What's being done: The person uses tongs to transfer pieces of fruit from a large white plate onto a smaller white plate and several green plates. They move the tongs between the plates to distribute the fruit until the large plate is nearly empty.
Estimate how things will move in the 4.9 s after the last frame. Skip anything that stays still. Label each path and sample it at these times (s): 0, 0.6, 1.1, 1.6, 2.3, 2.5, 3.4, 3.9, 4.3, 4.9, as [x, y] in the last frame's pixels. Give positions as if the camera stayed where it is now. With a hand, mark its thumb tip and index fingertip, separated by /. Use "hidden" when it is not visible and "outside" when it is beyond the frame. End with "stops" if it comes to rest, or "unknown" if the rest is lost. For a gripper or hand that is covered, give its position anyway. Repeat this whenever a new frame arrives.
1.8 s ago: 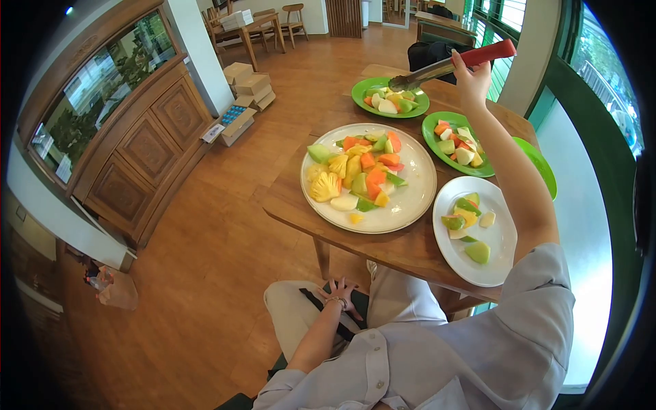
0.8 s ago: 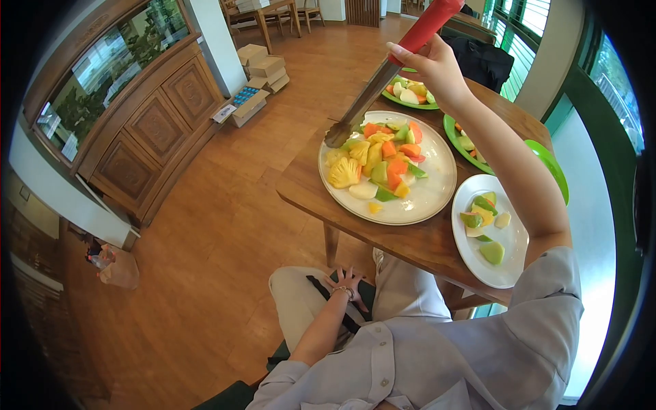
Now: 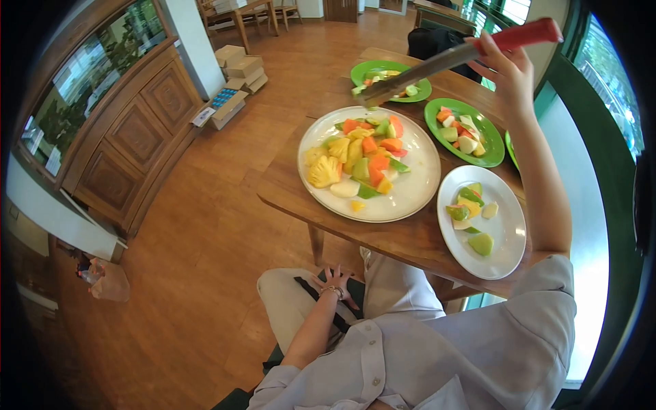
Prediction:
metal tongs with red handle: [459, 55] [548, 115] [551, 117] [554, 140] [552, 138] [552, 137] [501, 163] [485, 195] [476, 212] [428, 249]
pale green fruit wedge: [360, 92] [483, 119] [482, 130] stops
right hand: [485, 34]/[486, 36] [554, 104]/[562, 106] [574, 119]/[578, 113] [599, 129]/[599, 122] [603, 120]/[604, 124] [603, 130]/[602, 127] [571, 165]/[560, 126] [530, 212]/[541, 178] [500, 244]/[524, 206] [426, 305]/[469, 273]

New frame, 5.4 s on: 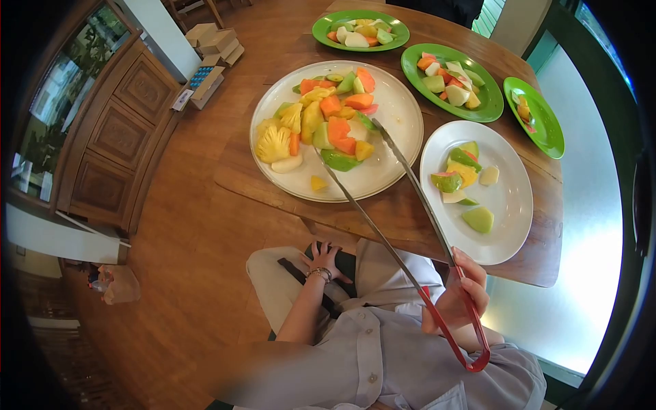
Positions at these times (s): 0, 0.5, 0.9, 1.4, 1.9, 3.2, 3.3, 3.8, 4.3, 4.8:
metal tongs with red handle: [414, 240] [415, 236] [420, 237] [407, 235] [410, 233] [480, 204] [502, 192] [548, 171] [547, 168] [565, 178]
orange papaya pieces: [341, 135] [341, 136] [351, 141] [353, 153] [363, 153] [432, 106] [460, 87] [500, 101] [487, 106] [482, 109]
green guava wedge: [322, 136] [323, 134] [327, 129] [333, 124] [339, 120] [339, 129] stops
small yellow pineapple piece: [363, 150] [364, 152] [375, 153] [373, 171] stops
green mango slice: [339, 160] [346, 161] [357, 163] [349, 179] stops
right hand: [422, 303]/[470, 275] [421, 292]/[459, 269] [426, 293]/[461, 273] [412, 281]/[439, 269] [415, 281]/[439, 269] [491, 255]/[507, 240] [511, 241]/[528, 226] [554, 193]/[562, 186] [555, 186]/[561, 179] [580, 205]/[583, 198]

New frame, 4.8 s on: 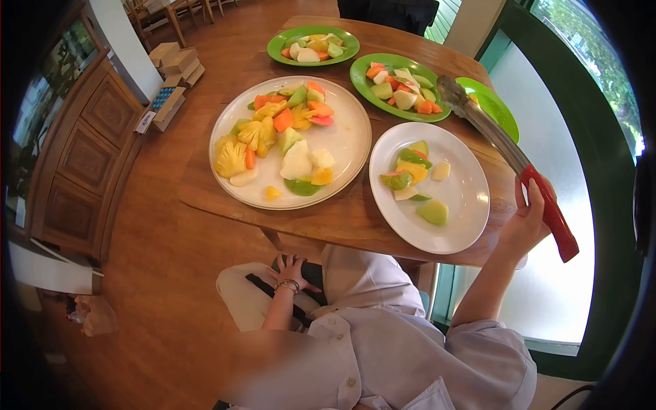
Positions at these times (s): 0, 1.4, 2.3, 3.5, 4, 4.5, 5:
metal tongs with red handle: [516, 159] [396, 185] [410, 169] [405, 156] [326, 63] [320, 57] [356, 16]
green guava wedge: [290, 139] [288, 137] [263, 165] [263, 165] [263, 165] [264, 159] [259, 118]
right hand: [534, 181]/[537, 175] [427, 213]/[448, 185] [465, 209]/[476, 176] [457, 175]/[455, 113] [371, 13]/outside [357, 14]/outside outside

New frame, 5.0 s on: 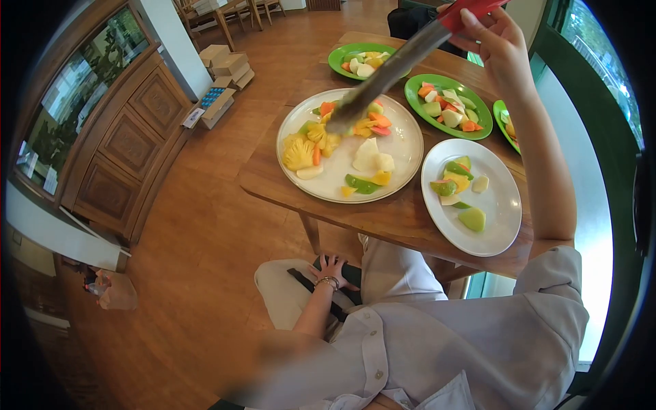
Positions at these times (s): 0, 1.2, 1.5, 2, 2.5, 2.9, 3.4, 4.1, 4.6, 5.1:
metal tongs with red handle: [422, 45] [453, 54] [463, 84] [443, 79] [444, 85] [451, 80] [528, 119] [513, 115] [451, 101] [448, 102]
green guava wedge: [336, 119] [373, 57] stops
large white fruit slice: [366, 155] [366, 155] [366, 155] [366, 155] [362, 171] [368, 162] [436, 168] [450, 184] stops
right hand: [460, 10]/outside [512, 28]/[503, 21] [510, 52]/[499, 47] [477, 45]/[474, 44] [478, 48]/[473, 46] [485, 45]/[482, 45] [570, 94]/[565, 83] [579, 85]/[565, 66] [486, 44]/[492, 30] [476, 50]/[489, 29]

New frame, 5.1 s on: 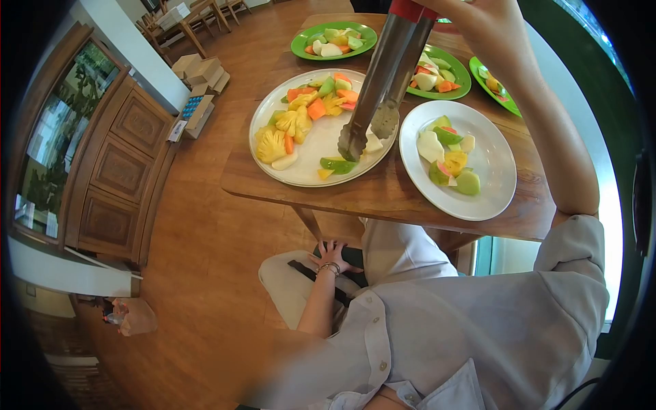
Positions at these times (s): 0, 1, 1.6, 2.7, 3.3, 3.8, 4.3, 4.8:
metal tongs with red handle: [395, 56] [393, 39] [394, 41] [490, 64] [413, 53] [463, 63] [410, 67] [352, 72]
small yellow pineapple piece: hidden [360, 121] [370, 122] [449, 149] stops
white fruit cube: [372, 143] [372, 143] [372, 143] [372, 143] [383, 143] [410, 124] [436, 157] [436, 157]
right hand: outside outside outside [512, 0]/outside outside outside outside outside

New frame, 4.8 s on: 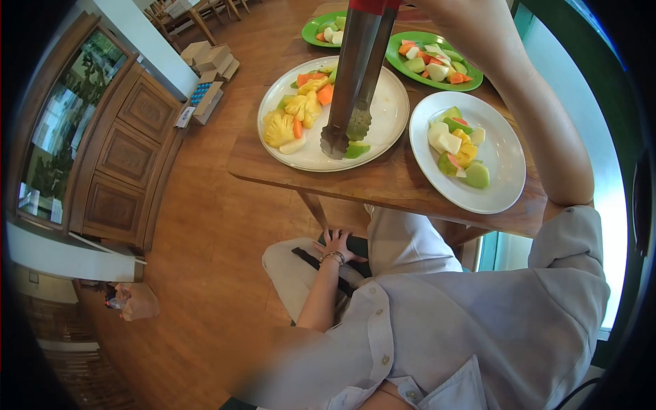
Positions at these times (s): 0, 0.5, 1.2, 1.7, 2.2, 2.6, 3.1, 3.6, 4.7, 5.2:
metal tongs with red handle: [364, 51] [360, 57] [367, 64] [397, 48] [470, 114] [450, 104] [409, 133] [418, 141] [427, 135] [524, 106]
green mango slice: [355, 151] [357, 150] [357, 148] [344, 152] [344, 152] [344, 152] [321, 149] [323, 154] [333, 145] [443, 65]
right hand: outside outside [377, 3]/outside outside [563, 135]/[556, 123] [535, 86]/[532, 79] [505, 141]/[501, 128] [492, 141]/[493, 132] [496, 132]/[496, 123] [571, 134]/[570, 136]

